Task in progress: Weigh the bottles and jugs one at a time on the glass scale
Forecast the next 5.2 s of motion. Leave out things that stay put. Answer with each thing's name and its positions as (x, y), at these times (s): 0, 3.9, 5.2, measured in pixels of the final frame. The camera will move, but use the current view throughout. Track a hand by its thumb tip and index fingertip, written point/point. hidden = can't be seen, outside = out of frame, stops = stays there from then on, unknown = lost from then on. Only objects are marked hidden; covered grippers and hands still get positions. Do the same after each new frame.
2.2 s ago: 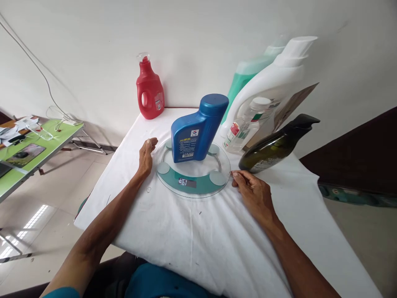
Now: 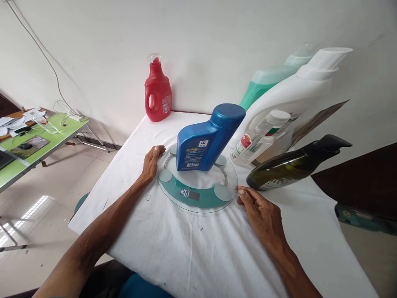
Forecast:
small clear bottle with white cap: (259, 138) (259, 138) (202, 137)
left hand: (155, 145)/(166, 151) (202, 109)/(193, 97) (216, 155)/(204, 139)
right hand: (240, 190)/(234, 192) (251, 183)/(239, 191) (250, 185)/(246, 201)

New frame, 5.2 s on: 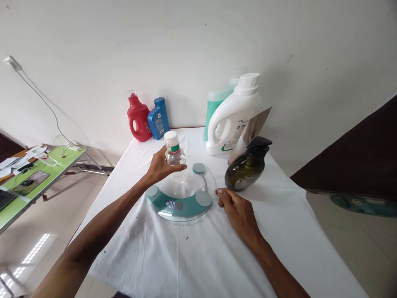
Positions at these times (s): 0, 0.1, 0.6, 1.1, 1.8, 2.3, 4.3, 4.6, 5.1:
small clear bottle with white cap: (174, 152) (174, 156) (176, 162) (176, 162) (176, 162) (176, 162) (145, 130) stops
left hand: (186, 166)/(175, 154) (185, 169)/(174, 157) (139, 162)/(146, 162) (137, 169)/(146, 171) (137, 169)/(146, 170) (138, 168)/(147, 170) (152, 135)/(142, 135) (162, 129)/(143, 121) (258, 182)/(240, 166)
right hand: (219, 189)/(221, 204) (218, 189)/(221, 205) (217, 192)/(218, 204) (215, 193)/(215, 199) stops

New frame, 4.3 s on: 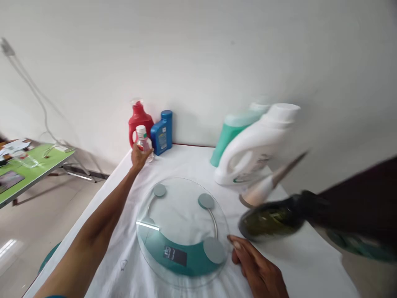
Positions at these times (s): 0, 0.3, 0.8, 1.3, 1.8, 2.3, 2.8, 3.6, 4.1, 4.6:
dark green pump bottle: (276, 218) (276, 218) (270, 213) (224, 190) (182, 197) stops
left hand: (152, 150)/(140, 148) (167, 149)/(145, 136) (288, 244)/(264, 216) (247, 220)/(229, 193) (193, 219)/(181, 199) (165, 198)/(162, 186) (138, 190)/(149, 190) (141, 190)/(151, 190) stops

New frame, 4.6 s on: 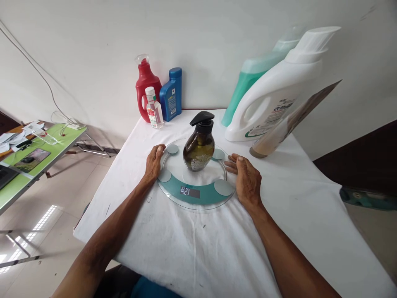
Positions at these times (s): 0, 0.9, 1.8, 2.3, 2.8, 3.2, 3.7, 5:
dark green pump bottle: (199, 146) (199, 146) (174, 103) stops
beige squeeze tube: (288, 123) (288, 123) (288, 123) (288, 123) (288, 123) (287, 118) (256, 80) (203, 131)
left hand: (160, 146)/(165, 148) (213, 172)/(184, 129) (184, 110)/(172, 104) (183, 111)/(169, 106) (306, 138)/(284, 122) (292, 131)/(280, 127) (277, 91)/(253, 95) (154, 143)/(163, 143)
right hand: (241, 155)/(228, 156) (244, 152)/(228, 155) (248, 151)/(230, 153) (252, 151)/(230, 155) stops

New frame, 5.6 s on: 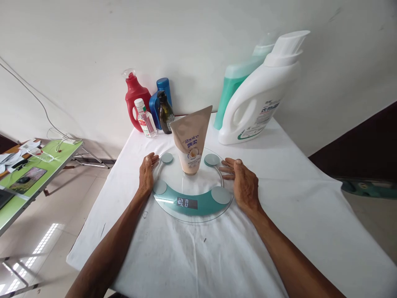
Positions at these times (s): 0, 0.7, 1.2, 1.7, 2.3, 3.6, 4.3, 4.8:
beige squeeze tube: (191, 141) (191, 141) (191, 141) (191, 141) (189, 144) (182, 98) (196, 92) hidden
large white detergent jug: (258, 94) (258, 94) (258, 94) (258, 94) (258, 94) (258, 94) (263, 95) (249, 69)
left hand: (146, 155)/(155, 153) (147, 155)/(155, 153) (148, 155)/(156, 153) (159, 155)/(156, 146) (204, 161)/(196, 158) (186, 107)/(177, 101) (273, 89)/(248, 101) (250, 62)/(217, 86)
right hand: (240, 157)/(222, 160) (237, 158)/(222, 160) (237, 157)/(222, 159) (240, 157)/(222, 160) (240, 158)/(224, 159) (242, 157)/(226, 158) (247, 155)/(226, 156) (252, 154)/(227, 157)

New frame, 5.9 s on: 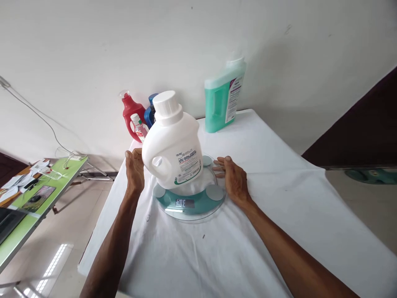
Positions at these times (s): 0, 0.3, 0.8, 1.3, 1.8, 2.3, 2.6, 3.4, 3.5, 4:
large white detergent jug: (173, 146) (173, 146) (173, 146) (173, 146) (173, 146) (173, 146) (173, 146) (163, 143) (132, 135) (112, 142)
left hand: (131, 150)/(149, 156) (147, 160)/(154, 167) (149, 164)/(153, 169) (149, 164)/(154, 168) (149, 163)/(155, 167) (149, 163)/(155, 168) (137, 159)/(150, 161) (148, 145)/(150, 156) (114, 138)/(120, 156) (104, 139)/(108, 148)

